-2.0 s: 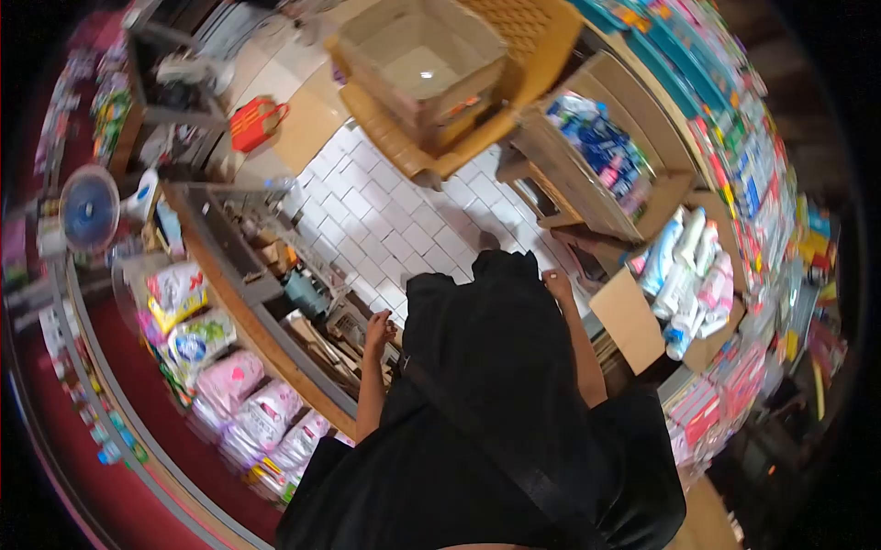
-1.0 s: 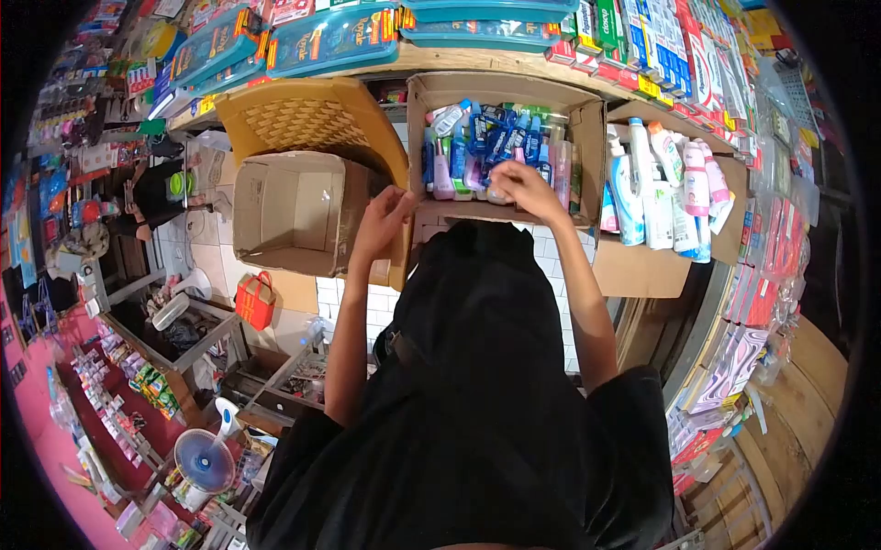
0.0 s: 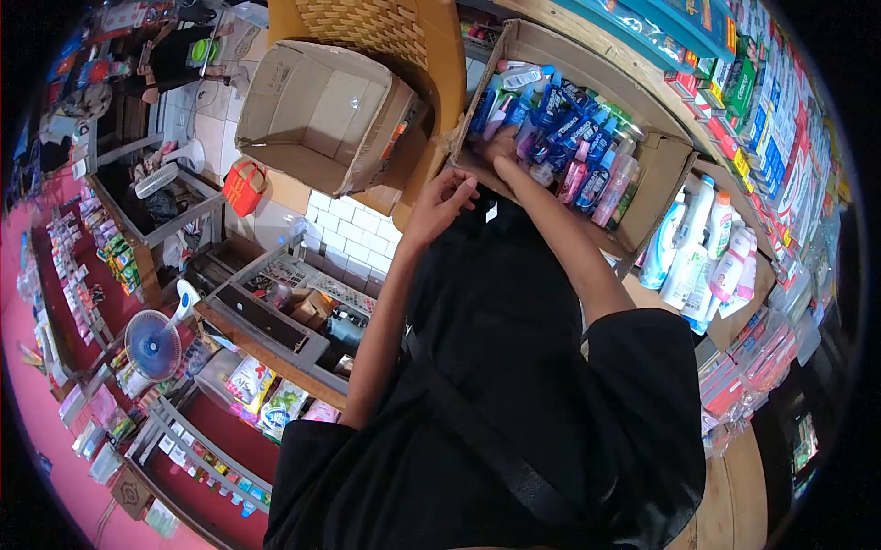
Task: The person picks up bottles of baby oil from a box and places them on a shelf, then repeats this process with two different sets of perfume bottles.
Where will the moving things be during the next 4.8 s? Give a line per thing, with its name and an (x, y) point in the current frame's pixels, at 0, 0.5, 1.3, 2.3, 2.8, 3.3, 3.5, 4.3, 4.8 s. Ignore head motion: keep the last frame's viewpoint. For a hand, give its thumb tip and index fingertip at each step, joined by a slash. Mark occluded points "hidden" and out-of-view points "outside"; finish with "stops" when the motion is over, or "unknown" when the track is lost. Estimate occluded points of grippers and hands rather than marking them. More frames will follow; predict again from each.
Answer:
lilac perfume bottle with metallic cap: (493, 125) (497, 126) (495, 143) (480, 155) (495, 168) (489, 193) (468, 218) (388, 396) (376, 439)
lilac perfume bottle with metallic cap: (526, 142) hidden hidden (525, 140) (550, 161) (539, 188) (523, 208) (399, 369) (360, 422)
left hand: (473, 180)/(477, 179) (493, 147)/(491, 130) (489, 130)/(511, 128) (466, 146)/(492, 133) (482, 155)/(509, 148) (479, 186)/(505, 174) (455, 215)/(484, 201) (375, 414)/(375, 389) (372, 454)/(363, 438)
right hand: (471, 138)/(509, 132) (490, 143)/(508, 136) (525, 139)/(523, 137) (525, 141)/(541, 132) (562, 151)/(537, 149) (558, 181)/(520, 171) (540, 203)/(502, 198) (392, 390)/(380, 376) (360, 442)/(354, 433)

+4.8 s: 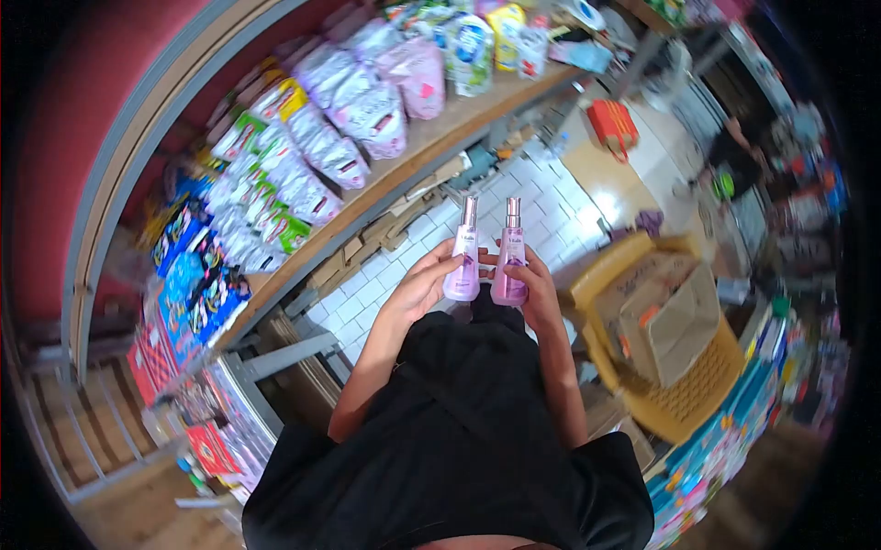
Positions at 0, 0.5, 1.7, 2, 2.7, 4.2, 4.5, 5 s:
lilac perfume bottle with metallic cap: (464, 258) (401, 161) outside outside outside stops
lilac perfume bottle with metallic cap: (511, 261) (453, 135) outside outside outside stops
left hand: (460, 257)/(474, 239) (404, 153)/(398, 136) outside outside outside outside (294, 20)/(306, 13) (409, 266)/(404, 274)
right hand: (508, 268)/(497, 241) (446, 135)/(429, 128) outside outside outside unknown

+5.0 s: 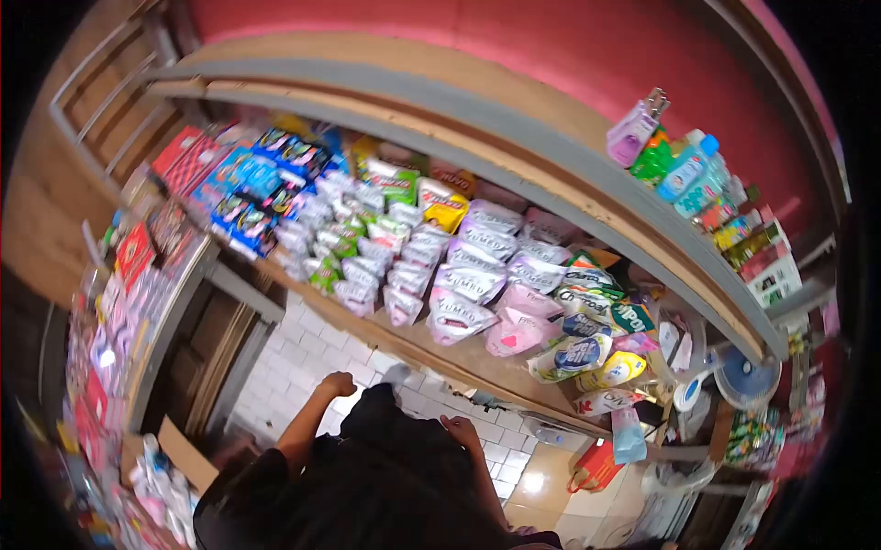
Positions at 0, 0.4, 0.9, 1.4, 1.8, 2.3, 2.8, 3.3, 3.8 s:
left hand: (354, 387)/(346, 384) (349, 457)/(346, 465) (342, 511)/(350, 521) (323, 543)/(335, 545) outside outside outside outside outside
right hand: (441, 418)/(445, 426) (459, 465)/(465, 465) (420, 427)/(426, 430) (300, 477)/(308, 473) outside outside outside outside outside

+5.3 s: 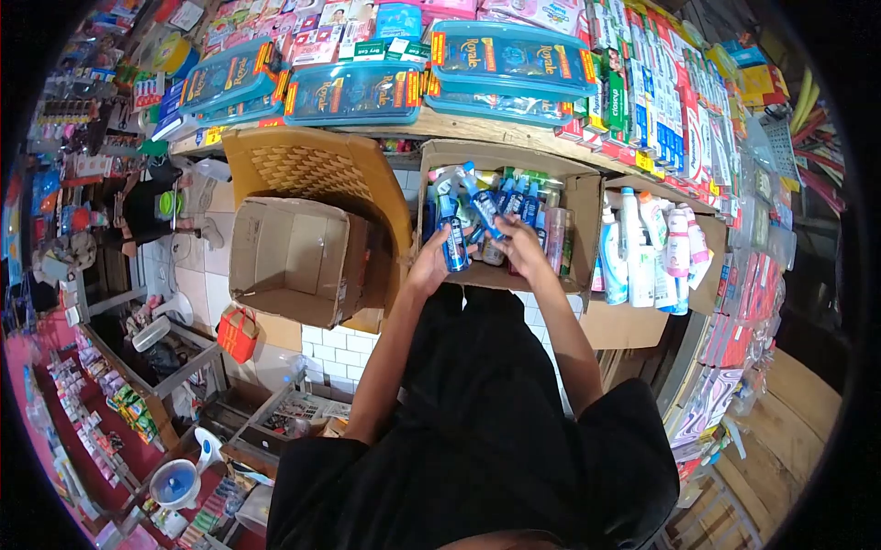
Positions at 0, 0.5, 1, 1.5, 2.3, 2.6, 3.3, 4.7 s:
dark blue spray bottle: (453, 242) (451, 263) (470, 290) (501, 349) (451, 472) (424, 495) outside outside
dark blue spray bottle: (486, 208) (481, 253) (494, 285) (513, 347) (452, 463) (425, 485) outside outside
left hand: (444, 223)/(464, 224) (436, 244)/(464, 246) (456, 274)/(485, 279) (507, 334)/(521, 347) (463, 473)/(463, 476) (435, 500)/(433, 498) outside outside
right hand: (498, 219)/(496, 216) (480, 277)/(478, 257) (489, 314)/(493, 291) (505, 377)/(516, 356) (435, 488)/(453, 477) (404, 504)/(424, 497) outside outside

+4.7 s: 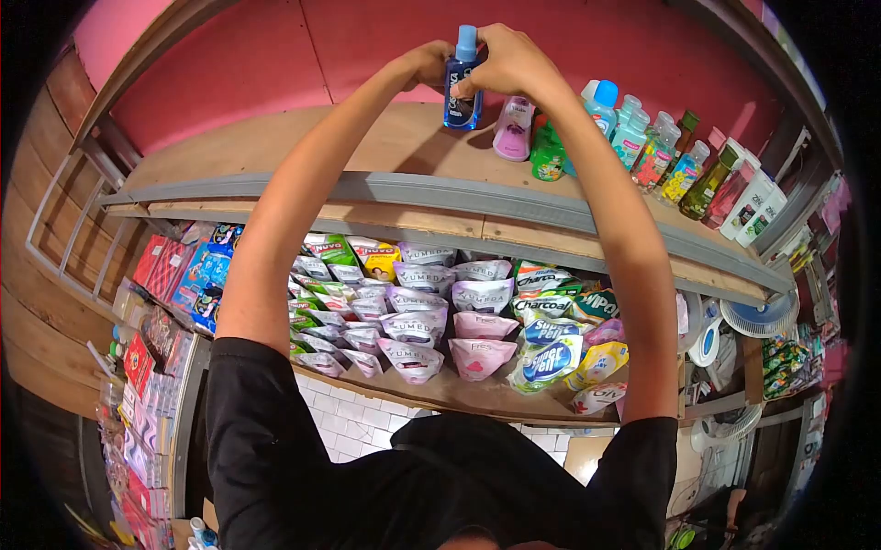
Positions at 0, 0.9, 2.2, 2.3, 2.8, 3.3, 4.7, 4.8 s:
dark blue spray bottle: (452, 71) hidden hidden hidden (511, 101) hidden hidden hidden
dark blue spray bottle: (464, 88) (472, 104) (476, 112) (477, 111) (477, 111) (477, 111) hidden hidden
left hand: (463, 90)/(475, 70) (461, 101)/(483, 82) (454, 87)/(466, 67) (443, 74)/(451, 61) (384, 210)/(382, 201) (402, 467)/(401, 469) outside outside
right hand: (465, 91)/(471, 59) (477, 95)/(483, 62) (478, 68)/(482, 52) (471, 50)/(479, 36) (403, 315)/(411, 303) (387, 437)/(395, 432) (349, 472)/(351, 462) (333, 479)/(334, 469)

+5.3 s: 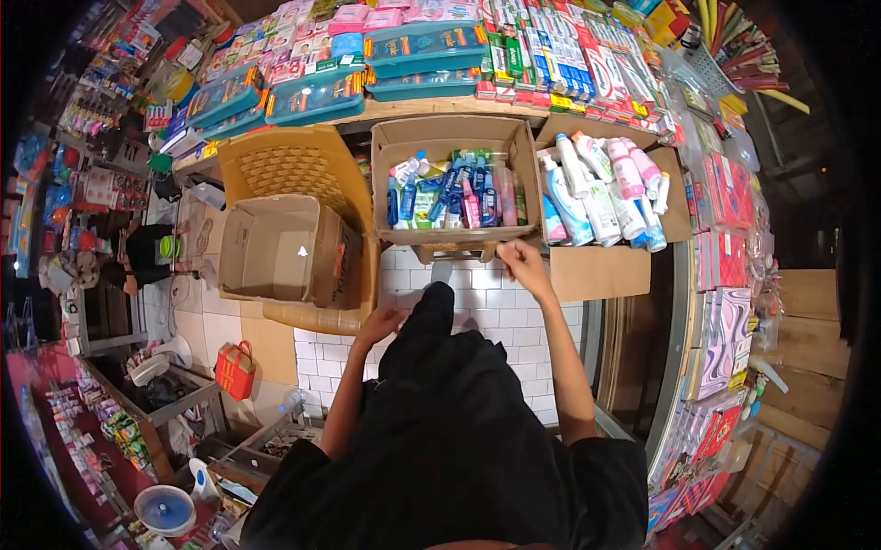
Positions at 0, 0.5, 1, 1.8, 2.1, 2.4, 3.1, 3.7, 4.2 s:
dark blue spray bottle: (440, 203) (440, 203) (440, 203) (428, 218) (421, 217) (425, 218) (470, 258) (510, 398) (507, 494)
pink spray bottle: (471, 208) (471, 208) (471, 208) (471, 208) (466, 201) (468, 195) (516, 274) (523, 475) outside
left hand: (405, 313)/(402, 317) (421, 193)/(419, 198) (445, 190)/(446, 196) (430, 194)/(432, 182) (422, 194)/(423, 182) (427, 198)/(430, 185) (484, 270)/(503, 243) (513, 461)/(540, 446) outside
right hand: (500, 248)/(504, 261) (484, 193)/(496, 187) (485, 198)/(497, 189) (465, 202)/(481, 186) (463, 205)/(480, 187) (466, 185)/(484, 181) (517, 280)/(530, 258) (515, 478)/(542, 469) outside

